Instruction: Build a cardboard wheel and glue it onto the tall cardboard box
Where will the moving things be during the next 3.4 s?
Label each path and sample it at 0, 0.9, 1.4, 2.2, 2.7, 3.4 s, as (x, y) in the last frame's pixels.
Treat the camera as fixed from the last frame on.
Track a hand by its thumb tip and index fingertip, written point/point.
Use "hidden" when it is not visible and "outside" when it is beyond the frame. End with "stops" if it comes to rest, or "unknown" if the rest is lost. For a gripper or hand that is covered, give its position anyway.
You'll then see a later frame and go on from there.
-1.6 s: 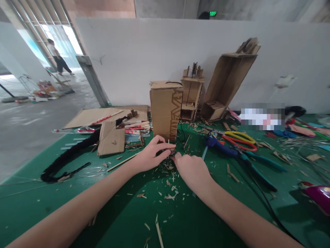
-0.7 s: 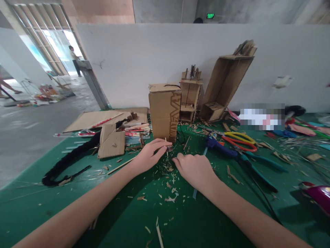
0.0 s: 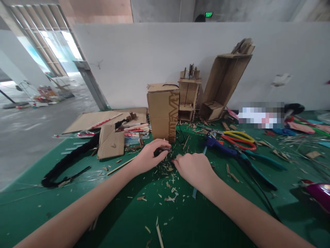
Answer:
left hand: (166, 151)/(171, 146) (168, 153)/(162, 142) (170, 159)/(166, 142) (171, 162)/(169, 144) (171, 160)/(168, 143) (171, 163)/(170, 147)
right hand: (176, 159)/(183, 164) (177, 149)/(176, 152) (176, 151)/(180, 151) (179, 156)/(182, 152) (180, 156)/(182, 150) (181, 160)/(182, 158)

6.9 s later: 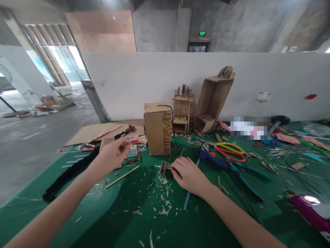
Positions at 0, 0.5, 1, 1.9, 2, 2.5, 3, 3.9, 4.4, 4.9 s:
small cardboard tab: hidden hidden (120, 129) (143, 150) (148, 154) (169, 174) (153, 163) stops
bunch of small cardboard pieces: (130, 129) (131, 129) (122, 130) (174, 191) (173, 190) (166, 189) stops
blue hot glue gun: (209, 157) (209, 157) (209, 157) (209, 157) (209, 157) (206, 154) (207, 153) (195, 168) (185, 181) (186, 178)
left hand: (129, 148)/(130, 145) (132, 131)/(134, 131) (124, 131)/(126, 127) (173, 200)/(185, 197) (170, 195)/(182, 188) (161, 177)/(163, 172) (152, 165)/(148, 162) (153, 167)/(153, 167) stops
right hand: (173, 171)/(172, 172) (183, 165)/(181, 164) (186, 157)/(186, 157) (186, 154)/(186, 146) (188, 155)/(184, 147) (215, 163)/(211, 155) (213, 160)/(214, 154) unknown

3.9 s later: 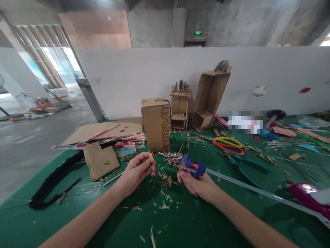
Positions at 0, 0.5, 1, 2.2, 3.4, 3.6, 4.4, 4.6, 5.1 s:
blue hot glue gun: (198, 160) (187, 172) (188, 169) (187, 171) (184, 174) (184, 174) (184, 176) (184, 174) (181, 178)
left hand: (153, 160)/(153, 160) (153, 161)/(155, 160) (153, 160)/(154, 162) (154, 160)/(154, 161) (153, 160)/(154, 160) (153, 160)/(155, 159) (153, 159)/(155, 158) (153, 160)/(155, 160) (149, 157)/(148, 156)

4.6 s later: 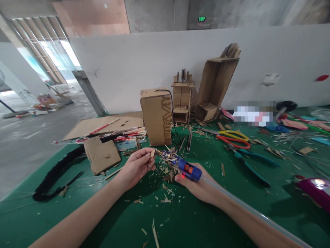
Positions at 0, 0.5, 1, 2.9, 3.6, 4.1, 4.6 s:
blue hot glue gun: (187, 169) (183, 174) (180, 177) (182, 181) (182, 180) (183, 179) (183, 177)
left hand: (152, 154)/(155, 154) (149, 151)/(147, 149) (150, 153)/(150, 152) (153, 153)/(153, 154) stops
right hand: (172, 177)/(184, 181) (172, 179)/(179, 178) (175, 182)/(179, 177) (173, 185)/(180, 184) (172, 184)/(178, 183) (172, 186)/(179, 182) (172, 181)/(179, 182)

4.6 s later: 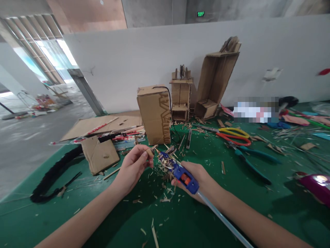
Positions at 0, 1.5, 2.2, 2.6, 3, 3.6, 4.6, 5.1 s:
small cardboard tab: (152, 149) (149, 152) (150, 152) (149, 151) (148, 150) (150, 150) (154, 90) (154, 72)
blue hot glue gun: (182, 176) (183, 175) (184, 177) (183, 178) (183, 180) (210, 141) (225, 150) (225, 150)
left hand: (149, 152)/(150, 153) (149, 152)/(149, 152) (149, 153)/(151, 152) (148, 152)/(150, 152) (146, 151)/(148, 152) (145, 149)/(145, 147) (143, 93)/(151, 86) (148, 68)/(155, 59)
right hand: (171, 181)/(177, 182) (172, 179)/(175, 180) (170, 182)/(179, 185) (172, 183)/(178, 187) (173, 184)/(179, 188) (213, 149)/(213, 138) (163, 80)/(161, 87) (161, 72)/(159, 77)

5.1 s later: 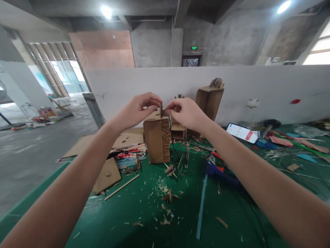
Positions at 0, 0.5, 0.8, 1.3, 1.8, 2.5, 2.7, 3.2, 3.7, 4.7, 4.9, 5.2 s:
small cardboard tab: (161, 112) (162, 112) (162, 112) (162, 115) (162, 115) (163, 115) (163, 116) (165, 116) stops
blue hot glue gun: (217, 172) (217, 172) (217, 172) (217, 172) (217, 172) (217, 172) (217, 172) (217, 172) (216, 172) (213, 134) (198, 130) (190, 128)
left hand: (157, 110)/(162, 104) (155, 111)/(163, 105) (153, 112)/(163, 108) (161, 111)/(161, 108) (159, 112)/(161, 109) (160, 111)/(162, 110) (160, 111)/(161, 111) stops
right hand: (166, 112)/(164, 113) (168, 113)/(165, 114) (168, 113)/(165, 114) (166, 113)/(164, 115) (166, 114)/(164, 115) (166, 115)/(164, 116) (166, 114)/(164, 115) (189, 129)/(186, 120) (232, 177)/(225, 173) (197, 140)/(197, 146) (182, 134)/(187, 144) (176, 133)/(185, 142)

